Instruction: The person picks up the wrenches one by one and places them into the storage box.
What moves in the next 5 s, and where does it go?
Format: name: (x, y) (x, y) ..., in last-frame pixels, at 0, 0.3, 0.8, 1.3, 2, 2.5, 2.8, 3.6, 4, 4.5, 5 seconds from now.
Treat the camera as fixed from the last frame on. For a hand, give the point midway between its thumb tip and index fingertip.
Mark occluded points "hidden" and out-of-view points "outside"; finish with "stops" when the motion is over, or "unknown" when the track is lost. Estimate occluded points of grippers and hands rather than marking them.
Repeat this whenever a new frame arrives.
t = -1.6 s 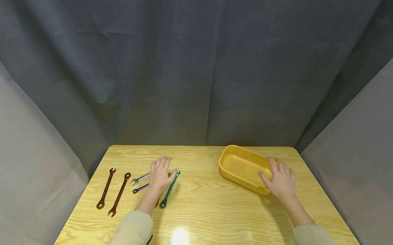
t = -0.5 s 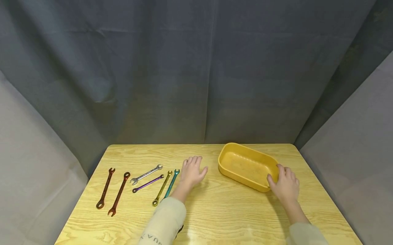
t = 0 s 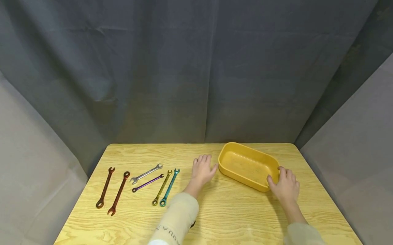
yellow plastic storage box: (249, 166) (249, 166) (249, 166) (249, 166) (249, 166) (249, 166) (249, 166) (246, 167) (245, 168) (242, 169) (241, 170)

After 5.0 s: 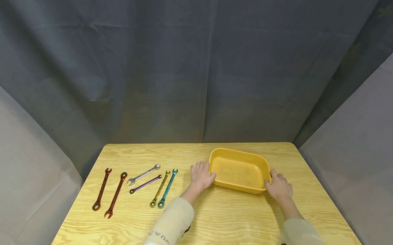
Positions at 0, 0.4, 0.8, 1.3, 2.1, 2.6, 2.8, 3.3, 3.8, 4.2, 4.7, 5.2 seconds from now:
yellow plastic storage box: (239, 170) (237, 171) (234, 173) (230, 176) (221, 180) (217, 182) (217, 183) stops
left hand: (217, 166) (215, 169) (212, 174) (207, 178) (198, 182) (194, 185) (193, 185) (192, 187) stops
right hand: (272, 175) (269, 176) (266, 177) (262, 178) (254, 181) (251, 183) (250, 184) (249, 185) (249, 186) (249, 184) (247, 177) (247, 177)

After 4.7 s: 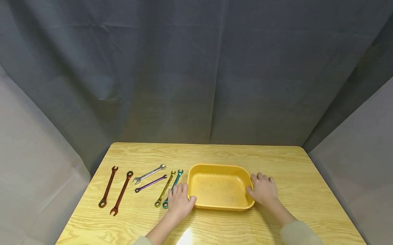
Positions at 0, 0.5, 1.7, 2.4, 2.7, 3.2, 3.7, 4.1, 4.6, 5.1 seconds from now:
left hand: (196, 190) (196, 190) (189, 182) (186, 179) (186, 180) stops

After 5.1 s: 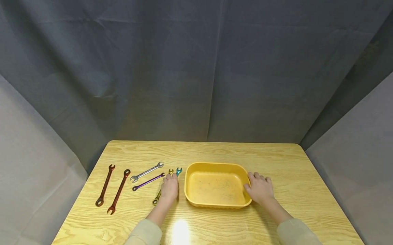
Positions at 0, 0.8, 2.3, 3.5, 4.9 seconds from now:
teal wrench: (171, 186) (171, 186) (172, 180) (184, 178) (202, 180)
left hand: (181, 179) (182, 178) (185, 173) (197, 172) (215, 177)

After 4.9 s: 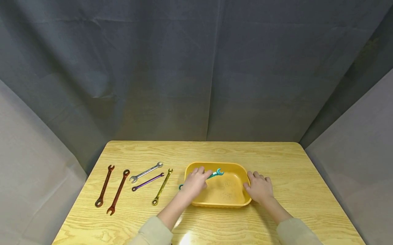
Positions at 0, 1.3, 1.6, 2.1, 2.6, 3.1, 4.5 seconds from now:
teal wrench: (201, 180) (212, 188) (212, 191) (214, 196) (214, 197) stops
left hand: (214, 177) (225, 186) (225, 189) (226, 194) (226, 197) stops

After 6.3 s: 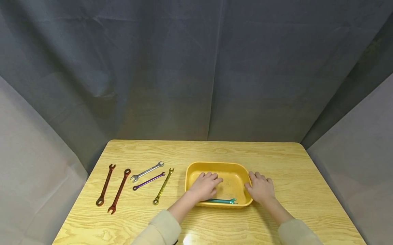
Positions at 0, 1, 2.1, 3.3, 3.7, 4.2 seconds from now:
left hand: (225, 182) (214, 174) (194, 169) (175, 174) (175, 177) (174, 179)

